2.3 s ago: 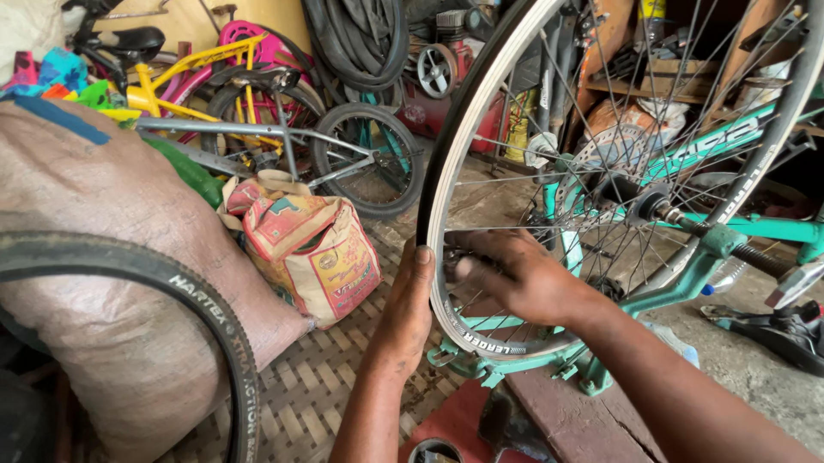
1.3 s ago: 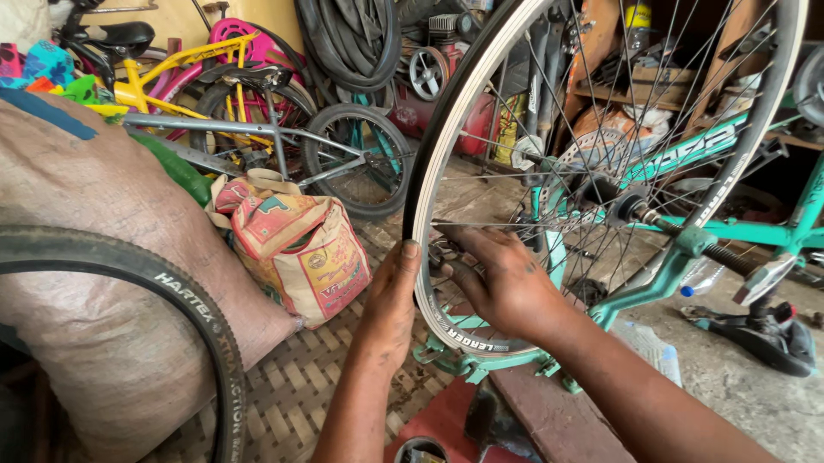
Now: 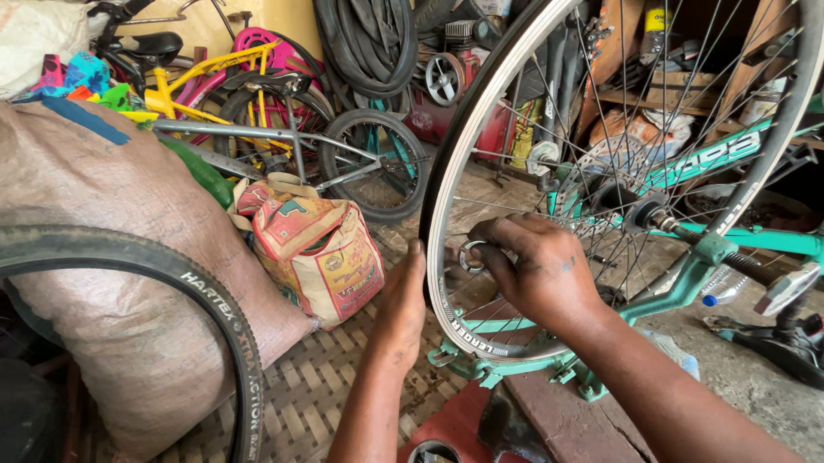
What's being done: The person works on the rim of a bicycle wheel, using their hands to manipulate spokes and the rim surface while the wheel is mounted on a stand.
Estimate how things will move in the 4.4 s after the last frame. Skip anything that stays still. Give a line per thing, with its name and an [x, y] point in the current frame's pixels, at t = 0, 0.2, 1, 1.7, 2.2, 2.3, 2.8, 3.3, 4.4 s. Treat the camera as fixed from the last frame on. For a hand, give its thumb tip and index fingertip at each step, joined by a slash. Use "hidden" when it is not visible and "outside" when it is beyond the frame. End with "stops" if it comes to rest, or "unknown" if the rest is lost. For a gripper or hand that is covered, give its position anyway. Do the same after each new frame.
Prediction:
ring-shaped metal spoke wrench: [472, 256] [468, 264] [462, 265] [469, 269] [469, 265] [463, 270] [458, 265] [462, 267] [471, 313]
left hand: [413, 241]/[454, 251] [409, 247]/[453, 258] [411, 241]/[457, 246] [416, 244]/[453, 244] [412, 249]/[443, 244] [409, 244]/[450, 249] [412, 237]/[457, 250] [411, 239]/[455, 244] [459, 328]/[451, 283]
right hand: [479, 251]/[480, 237] [473, 259]/[478, 247] [479, 285]/[472, 244] [470, 283]/[458, 245] [466, 277]/[472, 257] [464, 280]/[471, 264] [459, 272]/[455, 247] [465, 281]/[469, 253] [491, 310]/[489, 292]

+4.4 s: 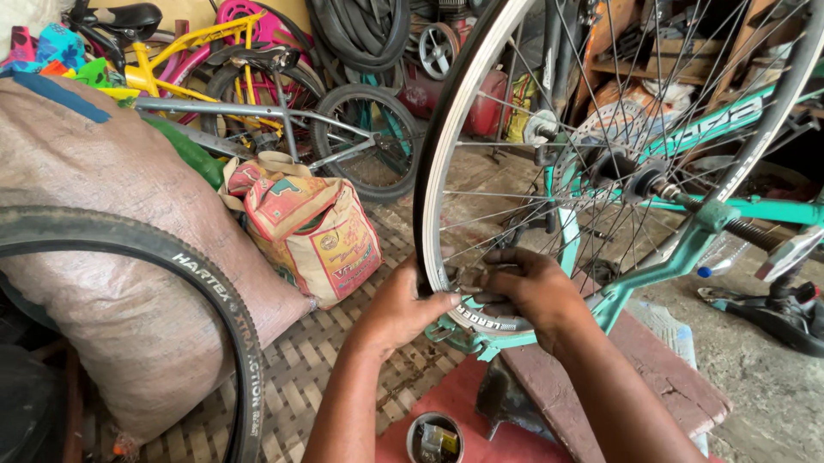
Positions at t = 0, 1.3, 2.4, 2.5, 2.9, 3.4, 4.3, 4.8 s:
ring-shaped metal spoke wrench: [469, 283] [468, 271] [500, 262] [506, 269] [474, 256] [462, 257] [460, 258] [468, 264]
left hand: [457, 297]/[448, 253] [457, 292]/[454, 275] [446, 290]/[444, 273] [448, 273]/[443, 253] [446, 275]/[445, 246] [448, 278]/[450, 252] [454, 279]/[451, 246] [460, 283]/[456, 246]
right hand: [489, 279]/[487, 262] [476, 276]/[470, 257] [510, 257]/[504, 250] [521, 269]/[509, 256] [492, 257]/[487, 251] [481, 255]/[478, 254] [476, 247]/[466, 250] [472, 235]/[483, 271]

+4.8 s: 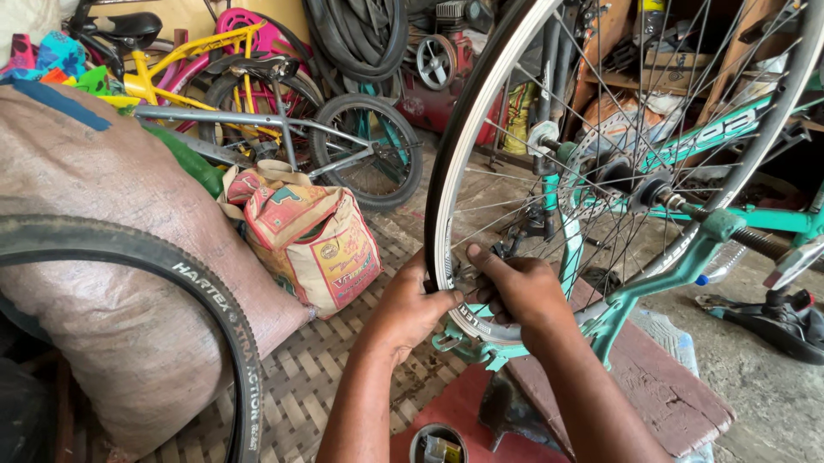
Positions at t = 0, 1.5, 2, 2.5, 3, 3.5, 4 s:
ring-shaped metal spoke wrench: [469, 277] [479, 271] [474, 271] [469, 272] [463, 270] [462, 265] [465, 251]
left hand: [460, 296]/[456, 258] [448, 288]/[448, 261] [449, 290]/[446, 270] [456, 286]/[452, 268] [456, 283]/[449, 255] [454, 275]/[441, 253] [453, 262]/[441, 244]
right hand: [472, 248]/[483, 284] [480, 275]/[494, 266] [477, 273]/[488, 266] [477, 274]/[487, 272] [477, 255]/[479, 270] [464, 250]/[480, 257] [470, 274]/[475, 227]

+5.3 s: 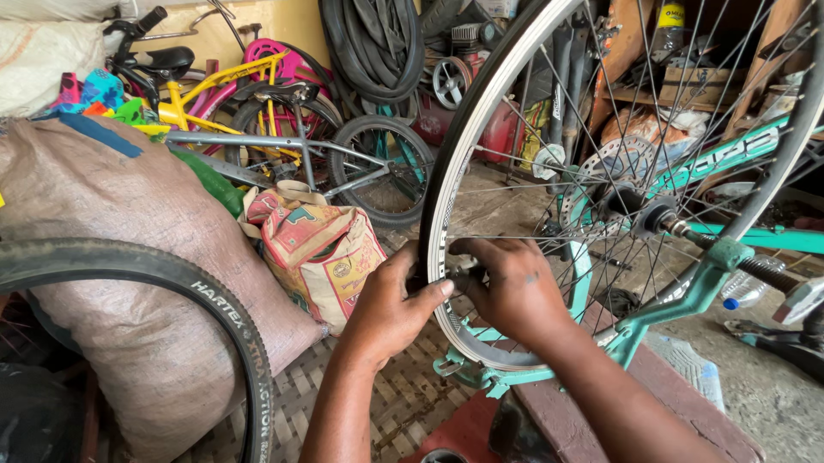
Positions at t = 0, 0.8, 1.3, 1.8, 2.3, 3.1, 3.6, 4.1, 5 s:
left hand: [447, 287]/[439, 250] [448, 292]/[435, 263] [452, 296]/[440, 250] [446, 298]/[435, 242] [450, 296]/[433, 234] [449, 296]/[434, 238] [449, 291]/[434, 231] [450, 290]/[432, 230] [451, 292]/[435, 245]
right hand: [458, 276]/[456, 248] [466, 269]/[471, 266] [472, 290]/[462, 264] [476, 297]/[465, 280] [474, 287]/[472, 272] [462, 264]/[463, 261] [476, 292]/[478, 280] [477, 298]/[461, 256] [472, 282]/[461, 258]

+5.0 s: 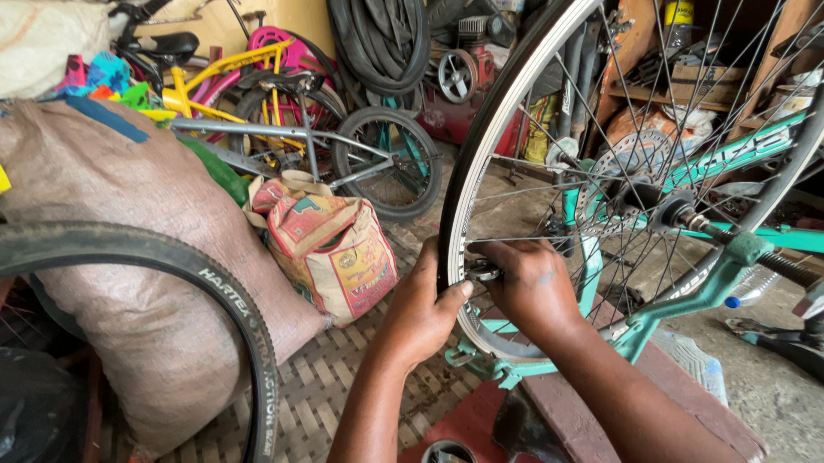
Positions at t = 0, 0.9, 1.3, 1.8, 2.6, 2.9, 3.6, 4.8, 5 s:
ring-shaped metal spoke wrench: [482, 270] [493, 254] [485, 247] [485, 255] [482, 263] [484, 267] [490, 258] [484, 259] [482, 261]
left hand: [466, 283]/[450, 236] [474, 263]/[467, 241] [472, 270]/[462, 241] [472, 272]/[460, 241] [475, 286]/[461, 251] [475, 286]/[463, 253] [477, 271]/[470, 261] [484, 272]/[477, 250] [477, 279]/[473, 254]
right hand: [486, 274]/[476, 249] [505, 261]/[516, 249] [494, 243]/[498, 233] [495, 266]/[495, 236] [491, 267]/[488, 265] [495, 281]/[494, 270] [503, 286]/[496, 249] [506, 254]/[508, 279] [490, 257]/[486, 277]

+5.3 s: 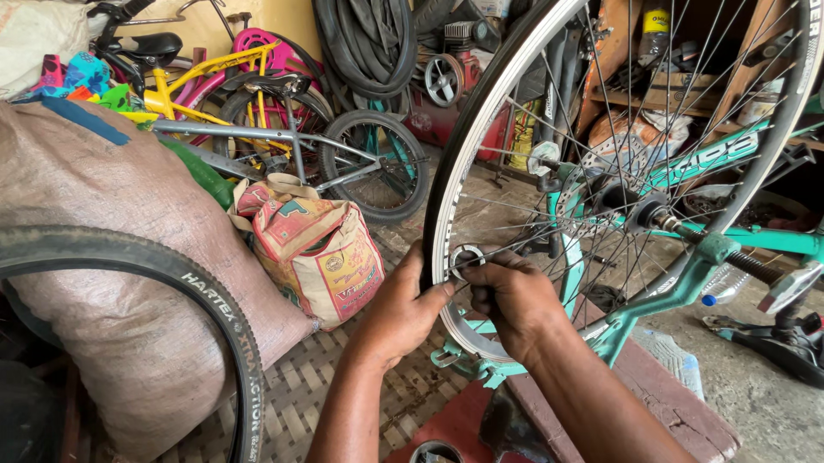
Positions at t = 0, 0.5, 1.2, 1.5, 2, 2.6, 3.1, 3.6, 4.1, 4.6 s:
ring-shaped metal spoke wrench: [466, 261] [493, 285] [470, 294] [469, 295] [462, 278] [465, 271] [462, 259] [457, 250] [461, 253] [461, 240]
left hand: [452, 287]/[447, 242] [448, 298]/[439, 250] [450, 305]/[443, 258] [449, 306]/[442, 258] [443, 290]/[435, 241] [447, 281]/[447, 256] [444, 259]/[449, 263] [439, 241]/[440, 234] [443, 243]/[440, 233] [443, 234]/[437, 214]
right hand: [469, 267]/[473, 262] [496, 285]/[494, 283] [471, 283]/[475, 284] [475, 292]/[471, 286] [480, 293]/[466, 260] [485, 286]/[469, 258] [470, 278]/[464, 237] [464, 258]/[468, 237] [471, 264]/[455, 221] [467, 255]/[458, 224]

